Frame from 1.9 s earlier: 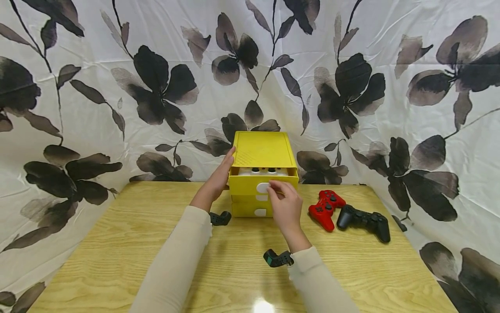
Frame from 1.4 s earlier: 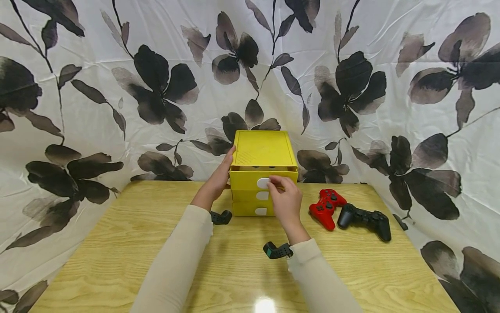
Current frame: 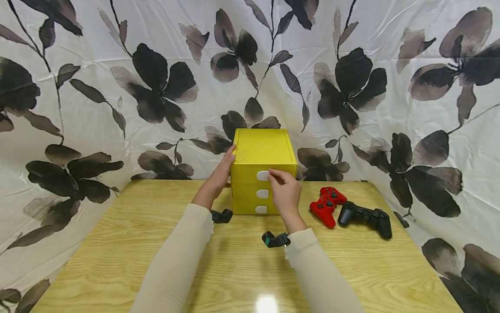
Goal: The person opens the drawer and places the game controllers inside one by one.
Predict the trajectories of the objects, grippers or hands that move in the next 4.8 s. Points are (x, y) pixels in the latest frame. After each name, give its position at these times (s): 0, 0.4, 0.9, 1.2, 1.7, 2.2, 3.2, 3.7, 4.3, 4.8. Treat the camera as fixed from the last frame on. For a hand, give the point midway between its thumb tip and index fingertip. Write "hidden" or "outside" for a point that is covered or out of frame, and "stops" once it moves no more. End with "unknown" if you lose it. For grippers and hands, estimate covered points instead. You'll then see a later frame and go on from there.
right hand: (261, 172) (262, 173) (264, 181) (263, 186) (260, 188) (258, 189) (259, 193) (260, 195) (260, 199) (260, 203)

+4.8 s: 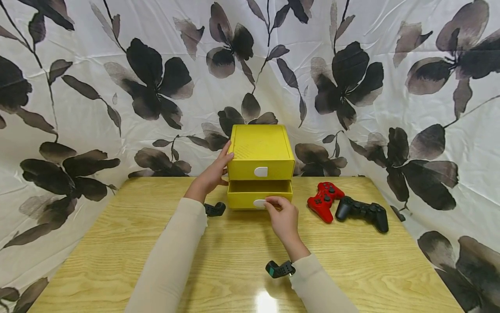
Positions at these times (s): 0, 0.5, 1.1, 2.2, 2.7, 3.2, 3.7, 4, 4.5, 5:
right hand: (257, 200) (258, 204) (258, 209) (259, 212) (267, 211) (283, 207) (303, 200) (310, 197) (321, 194) (331, 196)

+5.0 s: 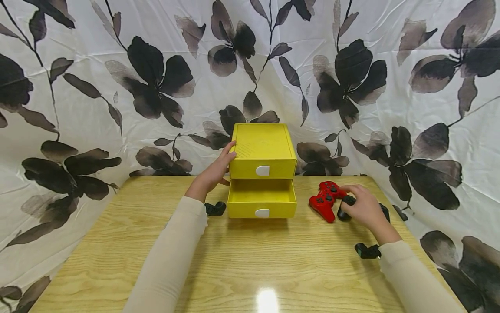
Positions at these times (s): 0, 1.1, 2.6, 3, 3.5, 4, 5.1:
black game controller: (349, 206) (358, 206) (357, 205) (358, 206) (360, 203) (353, 197) (332, 188)
right hand: (333, 195) (344, 204) (345, 205) (345, 205) (347, 202) (339, 194) (320, 182)

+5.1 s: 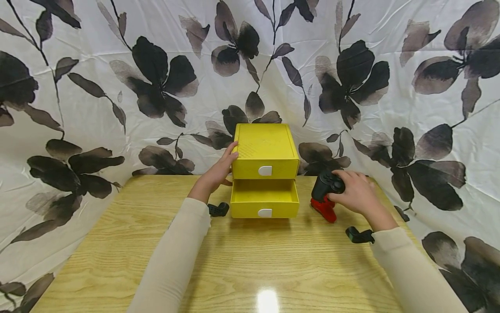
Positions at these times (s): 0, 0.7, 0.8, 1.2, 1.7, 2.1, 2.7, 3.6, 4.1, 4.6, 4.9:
black game controller: (337, 185) (325, 180) (323, 179) (317, 178) (307, 176) (298, 177) (288, 178) (274, 178) (267, 180) (263, 184) (261, 186)
right hand: (322, 182) (310, 176) (308, 176) (301, 174) (292, 174) (283, 175) (273, 175) (260, 176) (253, 177) (249, 181) (248, 184)

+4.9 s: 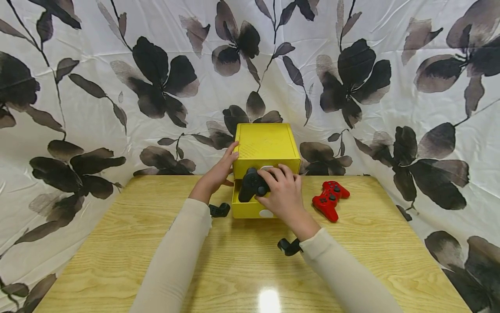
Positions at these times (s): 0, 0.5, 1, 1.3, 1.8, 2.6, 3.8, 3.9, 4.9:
black game controller: (263, 186) (263, 187) (262, 189) (262, 190) (263, 192) (262, 195) (261, 198) (261, 198) (266, 198)
right hand: (249, 184) (249, 185) (249, 187) (249, 189) (249, 191) (249, 194) (250, 198) (250, 198) (256, 195)

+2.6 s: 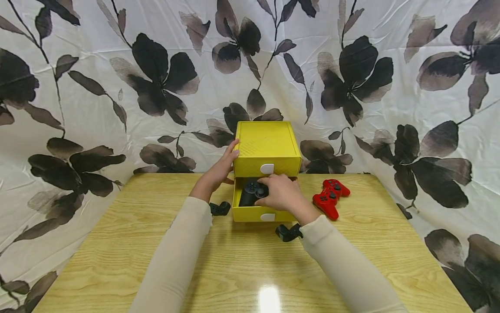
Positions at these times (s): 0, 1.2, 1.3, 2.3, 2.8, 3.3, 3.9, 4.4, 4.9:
right hand: (249, 193) (250, 197) (250, 197) (256, 193) (264, 192) (268, 201) (269, 206) (267, 211) (263, 213)

